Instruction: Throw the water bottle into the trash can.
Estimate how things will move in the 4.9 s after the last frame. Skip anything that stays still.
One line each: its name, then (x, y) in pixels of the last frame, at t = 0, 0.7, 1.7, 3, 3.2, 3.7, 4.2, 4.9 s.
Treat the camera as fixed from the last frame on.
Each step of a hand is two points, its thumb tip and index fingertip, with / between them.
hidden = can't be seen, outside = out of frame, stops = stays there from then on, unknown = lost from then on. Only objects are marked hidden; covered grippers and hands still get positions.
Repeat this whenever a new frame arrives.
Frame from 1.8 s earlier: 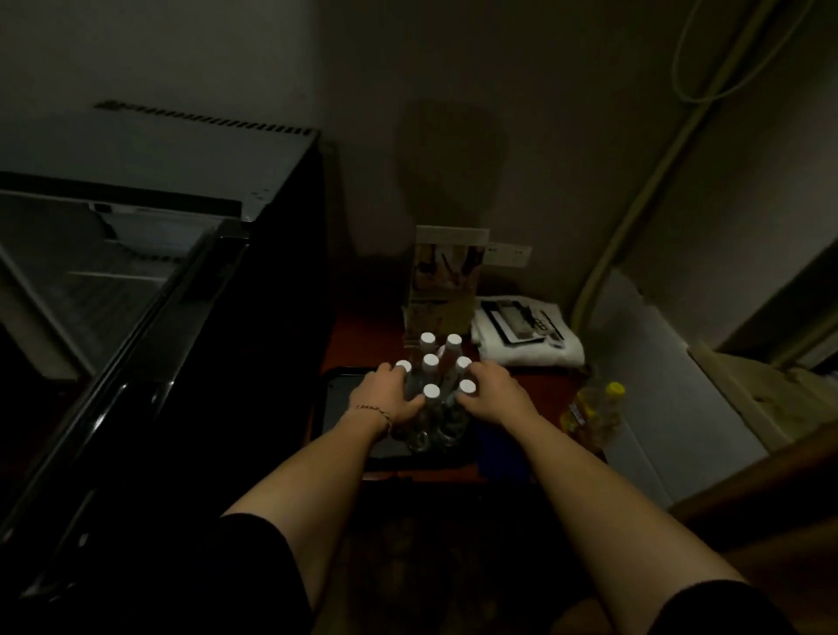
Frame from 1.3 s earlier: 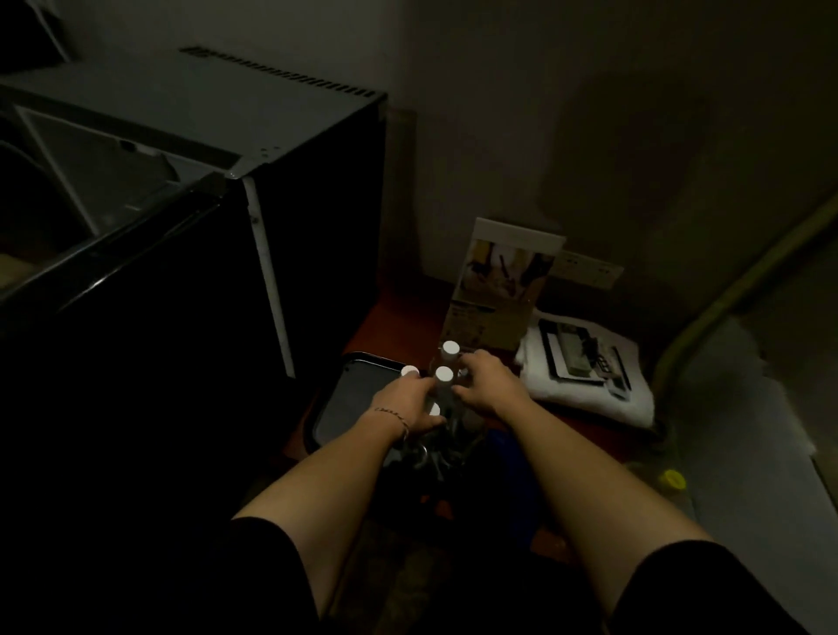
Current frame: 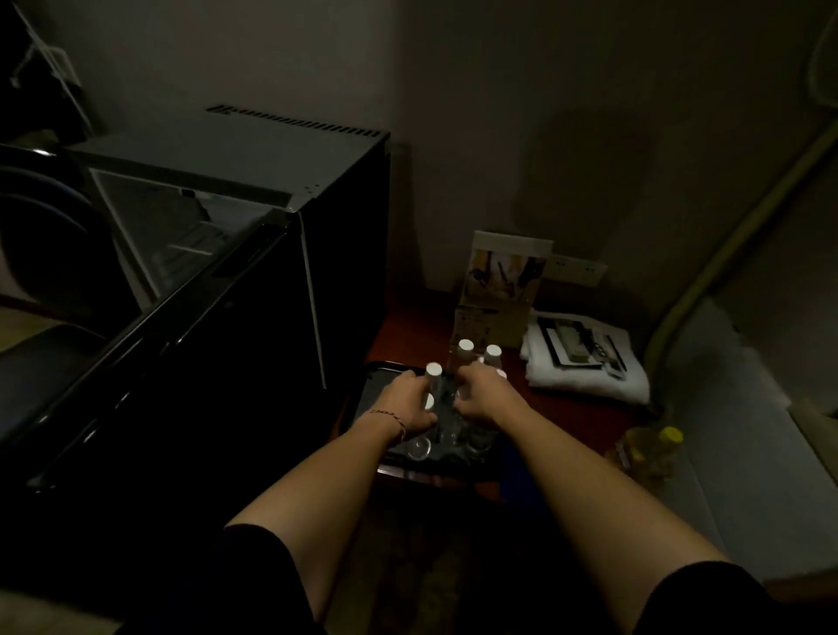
clear water bottle with white cap: (422, 432) outside outside outside outside outside outside outside
clear water bottle with white cap: (462, 416) (389, 604) outside outside outside outside outside outside
left hand: (436, 414)/(435, 391) (337, 625)/(326, 583) outside outside outside outside outside outside
right hand: (455, 397)/(456, 388) (377, 616)/(376, 589) outside outside outside outside outside outside

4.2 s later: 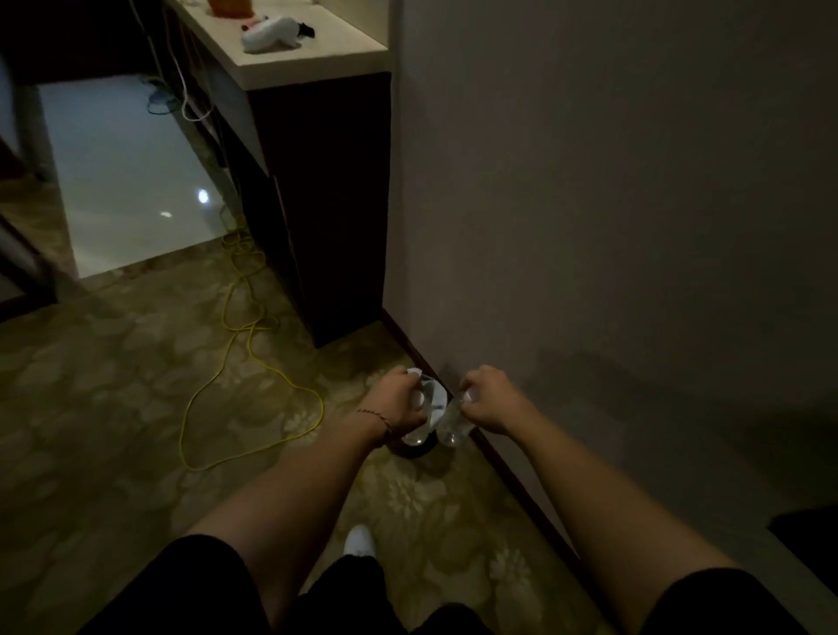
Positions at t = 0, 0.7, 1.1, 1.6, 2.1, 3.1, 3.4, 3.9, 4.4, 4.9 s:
clear water bottle with white cap: (416, 422) (423, 388) (417, 404) (419, 391) (421, 370) hidden hidden hidden hidden hidden
clear water bottle with white cap: (454, 422) (436, 382) (428, 399) hidden hidden hidden hidden hidden hidden hidden
left hand: (425, 406)/(420, 389) (428, 384)/(427, 373) (420, 401)/(417, 396) (423, 386)/(418, 377) (430, 342)/(419, 336) (666, 565)/(638, 530) outside unknown
right hand: (463, 402)/(462, 392) (439, 376)/(438, 370) (427, 397)/(425, 391) (437, 387)/(436, 378) (441, 340)/(443, 330) (678, 580)/(691, 551) outside unknown

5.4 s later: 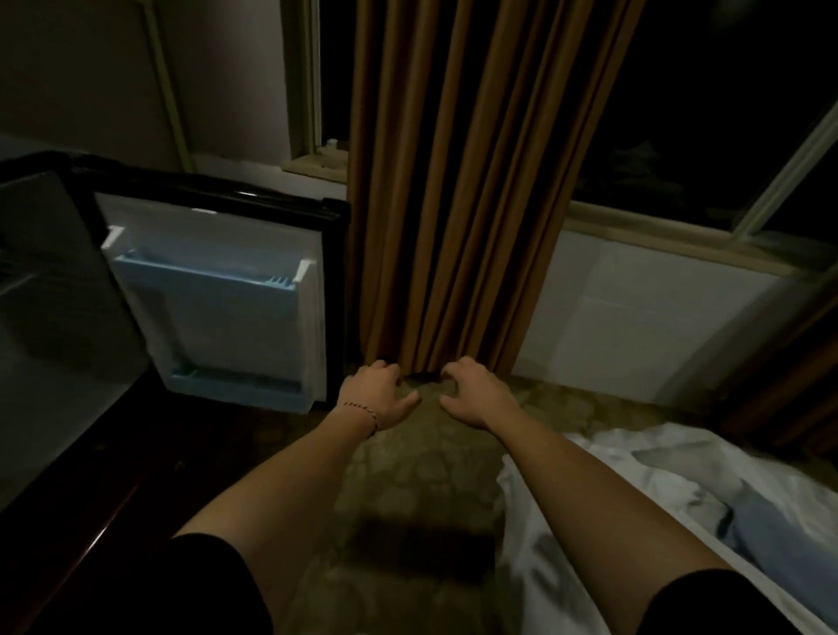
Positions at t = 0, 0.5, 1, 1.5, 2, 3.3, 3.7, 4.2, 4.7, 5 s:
clear water bottle with white cap: hidden hidden (194, 250) (194, 250) (194, 250) (190, 242) (204, 252) (256, 263) (349, 290) (381, 314)
left hand: (421, 391)/(399, 382) (420, 289)/(405, 290) (366, 228)/(350, 234) (242, 214)/(224, 222) (189, 216)/(168, 222) (179, 230)/(161, 226) (183, 231)/(163, 227) (247, 249)/(228, 246) (335, 276)/(318, 277) (369, 304)/(355, 307)
right hand: (438, 396)/(443, 375) (437, 289)/(438, 279) (379, 231)/(374, 225) (269, 208)/(259, 202) (213, 207)/(202, 205) (200, 221)/(181, 220) (210, 229)/(190, 225) (263, 238)/(244, 237) (336, 257)/(319, 258) (359, 280)/(341, 282)

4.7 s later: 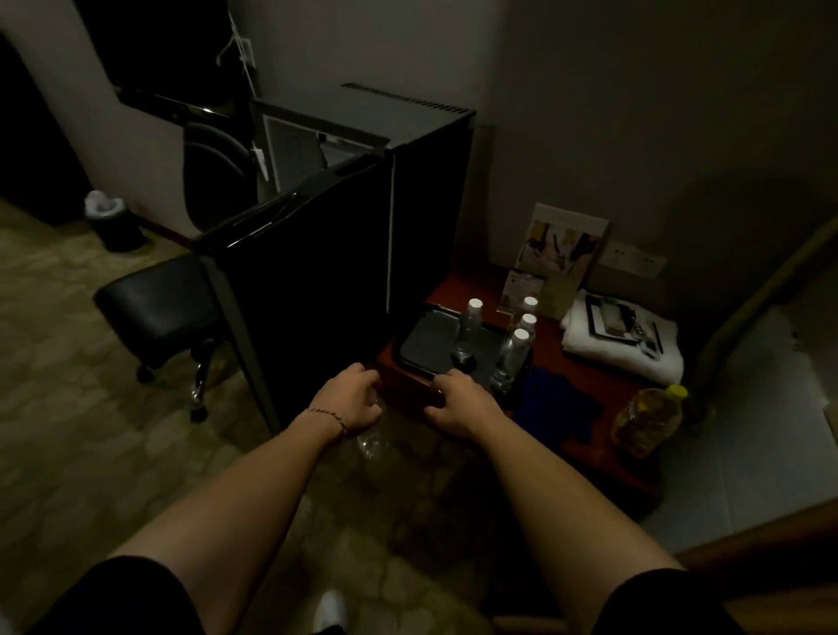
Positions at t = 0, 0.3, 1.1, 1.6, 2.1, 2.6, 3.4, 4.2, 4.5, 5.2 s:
clear water bottle with white cap: (371, 427) (306, 464) outside outside outside outside outside (24, 124) (56, 150) (102, 197)
left hand: (383, 399)/(380, 376) (309, 434)/(310, 412) (5, 416)/outside outside outside outside outside (20, 120)/(22, 119) (54, 146)/(59, 144) (101, 194)/(104, 192)
right hand: (425, 406)/(431, 387) (352, 422)/(355, 398) (49, 406)/(55, 389) (6, 336)/(5, 325) outside outside outside (37, 121)/(46, 123) (67, 143)/(75, 144) (102, 198)/(110, 199)

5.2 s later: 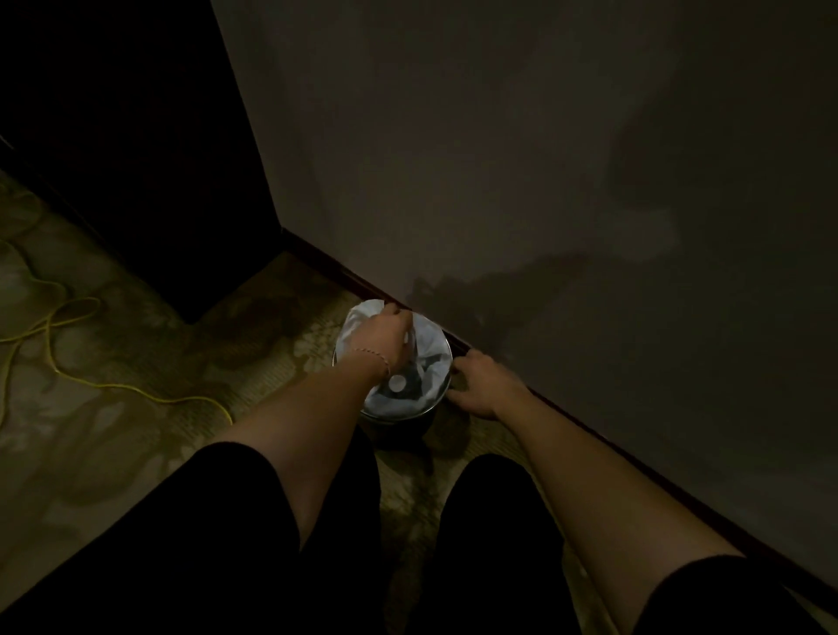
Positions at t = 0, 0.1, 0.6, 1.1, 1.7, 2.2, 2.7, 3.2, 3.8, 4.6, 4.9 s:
left hand: (411, 347)/(406, 324) (413, 353)/(408, 330) (475, 320)/(452, 303) unknown
right hand: (440, 391)/(448, 374) (437, 395)/(445, 378) (513, 376)/(520, 353) unknown

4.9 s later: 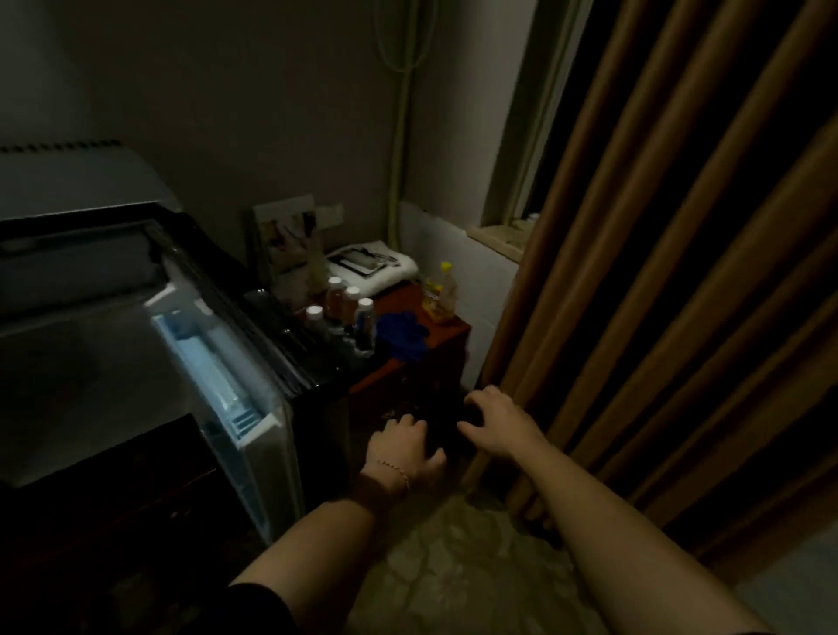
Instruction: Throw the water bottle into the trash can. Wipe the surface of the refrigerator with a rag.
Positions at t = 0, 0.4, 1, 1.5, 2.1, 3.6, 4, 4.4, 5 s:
black mini fridge door: (242, 386) (242, 386) (182, 391) (128, 409) (87, 373) (9, 440) stops
blue rag: (401, 334) (401, 334) (401, 334) (401, 334) (401, 334) (401, 334) (403, 331) (400, 336) (375, 232)
left hand: (443, 448)/(423, 433) (402, 405)/(369, 395) (351, 402)/(281, 370) (197, 402)/(46, 350) (79, 300)/outside (411, 312)/(376, 294) (391, 319)/(356, 298) (388, 315)/(348, 294) (332, 235)/(282, 197)
right hand: (458, 419)/(464, 395) (434, 400)/(427, 372) (393, 425)/(373, 390) (322, 437)/(303, 409) (231, 378)/(230, 359) (410, 320)/(407, 300) (387, 340)/(384, 314) (393, 334)/(387, 319) (368, 227)/(361, 205)

